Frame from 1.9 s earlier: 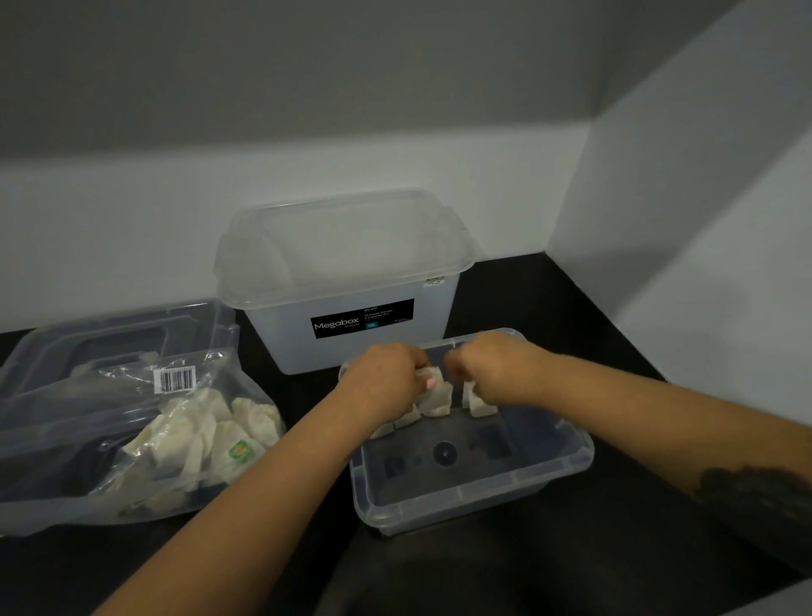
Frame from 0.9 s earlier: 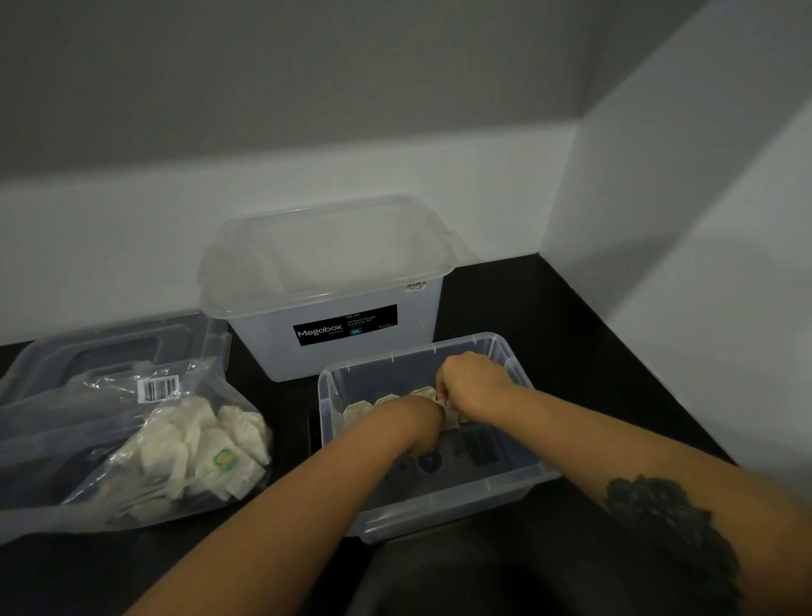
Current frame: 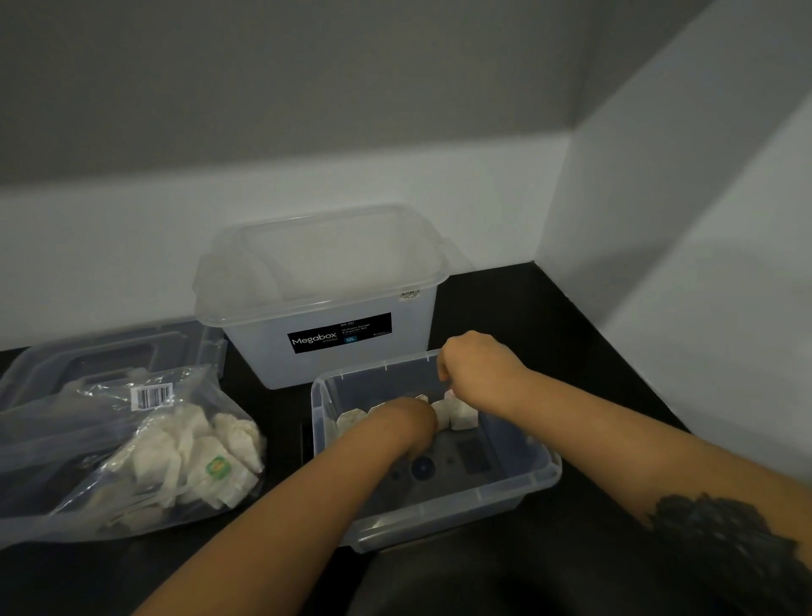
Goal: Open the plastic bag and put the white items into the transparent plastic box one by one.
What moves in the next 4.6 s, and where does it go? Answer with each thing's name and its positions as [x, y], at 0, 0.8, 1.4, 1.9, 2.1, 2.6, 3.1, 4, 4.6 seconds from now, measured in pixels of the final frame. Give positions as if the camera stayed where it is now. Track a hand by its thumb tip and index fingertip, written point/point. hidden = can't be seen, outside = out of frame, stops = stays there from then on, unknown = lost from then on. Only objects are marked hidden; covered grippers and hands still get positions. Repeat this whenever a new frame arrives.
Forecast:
clear plastic bag with barcode: [140, 457] [140, 457] [141, 457] [167, 458] [167, 461] [132, 467] [116, 463] stops
white tea bag: [440, 414] [422, 416] stops
white tea bag: hidden hidden hidden hidden hidden [96, 425] [7, 363] [411, 423] [411, 435]
white tea bag: hidden hidden hidden hidden hidden hidden [74, 403] [367, 420] [380, 418]
left hand: [415, 448]/[418, 421] [186, 368]/[190, 370] [107, 449]/[155, 431] [172, 483]/[173, 460] [180, 476]/[188, 451] [116, 456]/[136, 450] [89, 390]/[103, 382] [372, 385]/[378, 385] [365, 399]/[373, 398]
right hand: [460, 375]/[446, 373] [228, 354]/[238, 357] [176, 436]/[185, 428] [184, 432]/[198, 425] [192, 429]/[192, 424] [130, 406]/[129, 402] [97, 335]/[86, 333] [414, 407]/[409, 396] [414, 411]/[403, 409]

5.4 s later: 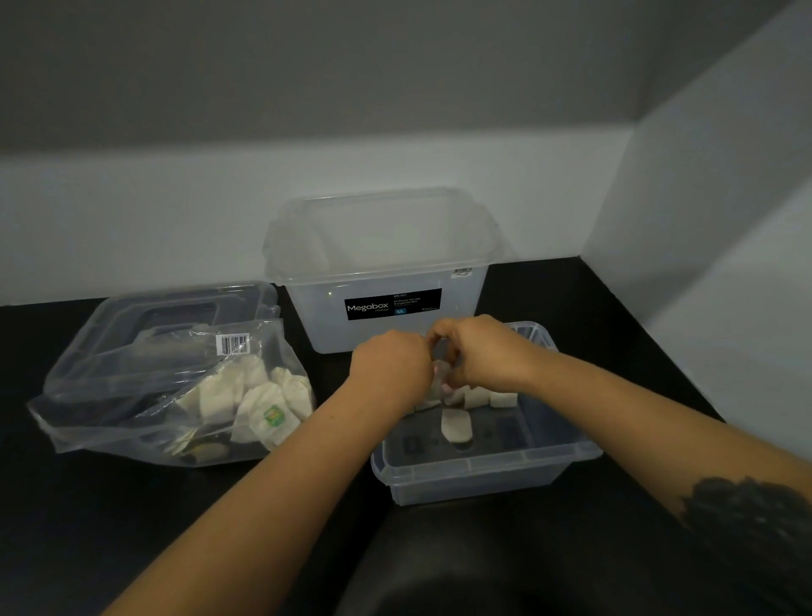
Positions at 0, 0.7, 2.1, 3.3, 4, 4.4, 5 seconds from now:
white tea bag: [457, 425] [457, 425] [458, 446] [481, 394] [464, 398] [464, 394] [465, 388]
white tea bag: [441, 375] [436, 406] [425, 387] stops
left hand: [423, 362]/[414, 360] [402, 400]/[409, 371] [435, 435]/[434, 409] [484, 411]/[467, 394] [449, 439]/[441, 429] [450, 436]/[452, 426] [439, 427]/[449, 396]
right hand: [441, 384]/[424, 352] [437, 385]/[437, 393] [465, 445]/[447, 435] [485, 395]/[473, 391] [457, 382]/[448, 378] [454, 381]/[445, 372] [471, 355]/[462, 356]

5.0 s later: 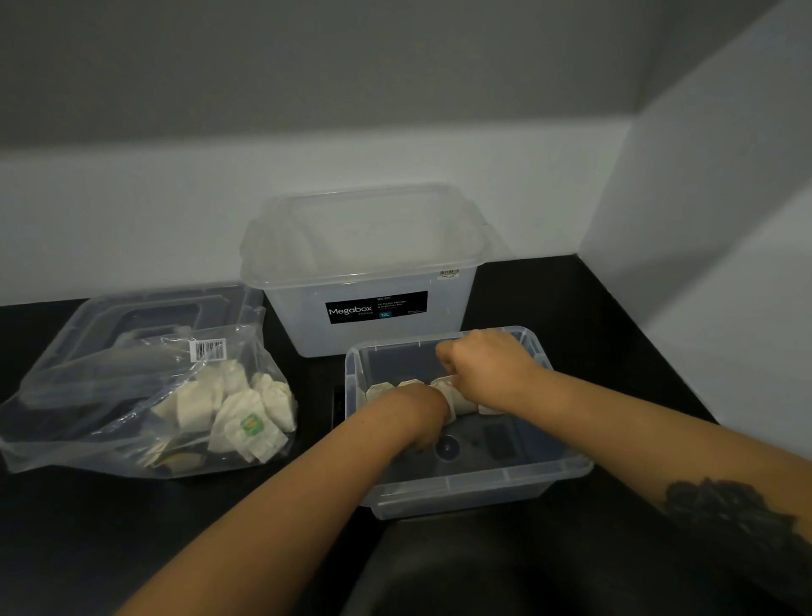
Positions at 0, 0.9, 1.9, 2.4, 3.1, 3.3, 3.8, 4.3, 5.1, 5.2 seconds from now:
clear plastic bag with barcode: [167, 405] [167, 405] [201, 407] [181, 403] [158, 410] stops
white tea bag with green tag: [247, 428] [247, 428] [201, 411] [173, 402] [85, 336] [141, 303] [364, 374] [376, 418] [368, 415] [368, 413]
white tea bag: hidden hidden hidden hidden [107, 333] [128, 314] [304, 316] [344, 351] [355, 357] [357, 358]
left hand: [426, 436]/[437, 403] [188, 330]/[204, 326] [243, 420]/[246, 416] [202, 397]/[210, 386] [142, 306]/[151, 312] [168, 286]/[168, 290] [318, 286]/[320, 290] [343, 322]/[342, 323] [358, 332]/[357, 332] [359, 334]/[357, 328]
right hand: [459, 361]/[450, 362] [239, 331]/[243, 324] [246, 408]/[256, 403] [219, 406]/[227, 376] [186, 325]/[174, 318] [246, 295]/[234, 284] [406, 363]/[402, 360] [390, 408]/[387, 395] [401, 413]/[395, 388] [400, 419]/[394, 382]

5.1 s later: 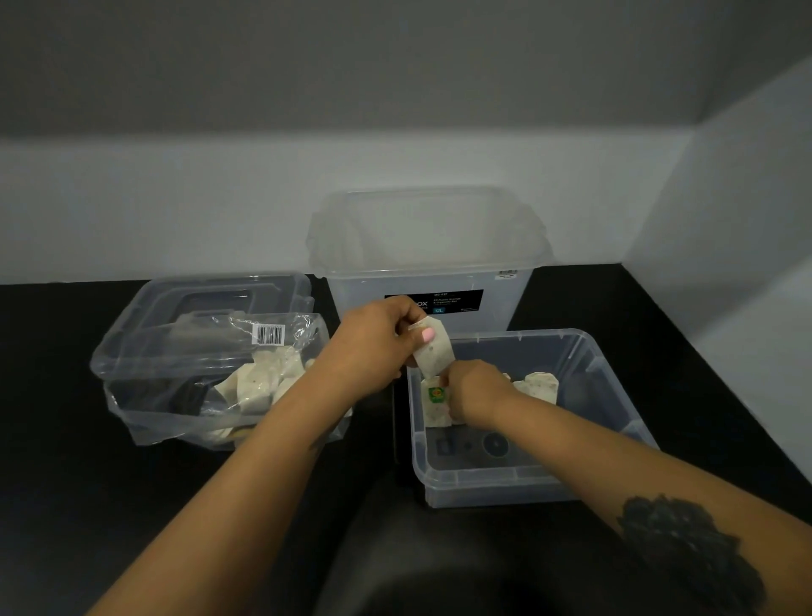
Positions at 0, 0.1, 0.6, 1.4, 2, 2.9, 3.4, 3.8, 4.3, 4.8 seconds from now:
clear plastic bag with barcode: [231, 382] [231, 382] [231, 382] [231, 382] [231, 382] [231, 382] [231, 382] [254, 381] [260, 384] [250, 380]
white tea bag: [431, 345] [432, 346] [465, 329] [460, 412] [442, 421] [439, 413] stops
left hand: [430, 323]/[428, 323] [430, 325]/[427, 319] [460, 313]/[449, 307] [460, 331]/[455, 318] [450, 341]/[446, 325] [350, 294]/[367, 282] [243, 360]/[267, 357] [279, 378]/[283, 379] [301, 384]/[305, 376] [243, 369]/[257, 357]
right hand: [452, 406]/[445, 382] [452, 412]/[445, 376] [450, 357]/[466, 318] [452, 399]/[450, 385] [447, 396]/[447, 389] [448, 348]/[447, 344] [258, 332]/[240, 332] [301, 383]/[302, 376] [313, 362]/[308, 357] [320, 360]/[303, 370]

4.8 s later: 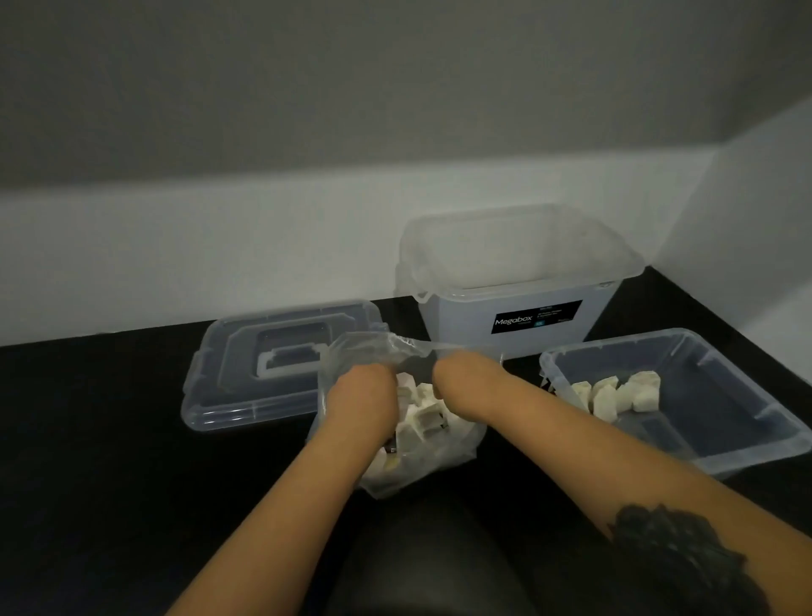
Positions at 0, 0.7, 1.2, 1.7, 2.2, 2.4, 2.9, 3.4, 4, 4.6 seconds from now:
white tea bag: hidden hidden [414, 377] [565, 301] [622, 413] [611, 430] [588, 421] [587, 417] [620, 417] [620, 417]
white tea bag: hidden hidden [383, 367] [479, 308] [583, 310] [595, 326] [598, 337] [605, 341] [628, 361] [614, 416]
left hand: [383, 403]/[385, 389] [350, 400]/[358, 383] [375, 347]/[375, 347] [475, 290]/[478, 290] [587, 294]/[581, 288] [597, 309]/[591, 301] [600, 320]/[593, 310] [608, 325]/[601, 313] [635, 348]/[629, 343] [641, 349]/[629, 328]
right hand: [458, 384]/[457, 395] [420, 396]/[422, 396] [418, 375]/[414, 370] [561, 298]/[557, 291] [620, 401]/[607, 395] [609, 418]/[597, 413] [591, 406]/[583, 403] [596, 400]/[581, 387] [641, 383]/[629, 360] [623, 419]/[624, 410]

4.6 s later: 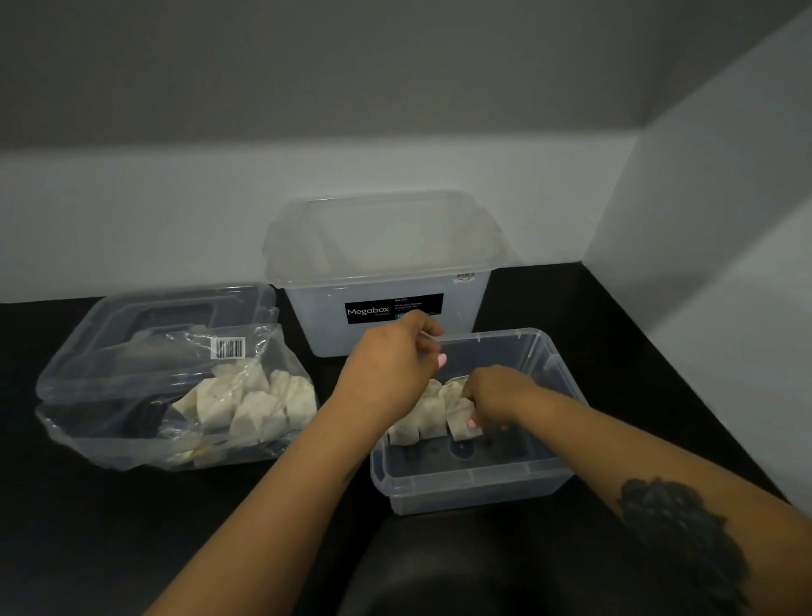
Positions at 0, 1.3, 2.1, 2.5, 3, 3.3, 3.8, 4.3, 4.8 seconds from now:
clear plastic bag with barcode: [184, 400] [184, 400] [184, 400] [214, 405] [211, 401] [199, 402] [166, 409] stops
white tea bag: hidden hidden hidden hidden hidden [233, 389] [217, 338] [295, 295] [475, 357]
white tea bag: hidden hidden hidden hidden hidden [220, 397] [179, 342] [243, 323] [400, 329]
left hand: [442, 350]/[440, 327] [404, 316]/[405, 304] [182, 368]/[205, 365] [240, 413]/[242, 389] [242, 413]/[251, 389] [227, 388]/[227, 380] [189, 329]/[177, 329] [247, 302]/[249, 305] [406, 306]/[407, 310]
right hand: [465, 422]/[474, 413] [466, 377]/[487, 387] [214, 363]/[199, 369] [258, 383]/[257, 381] [270, 375]/[263, 378] [230, 394]/[237, 372] [227, 332]/[220, 327] [296, 283]/[295, 279] [487, 334]/[489, 334]

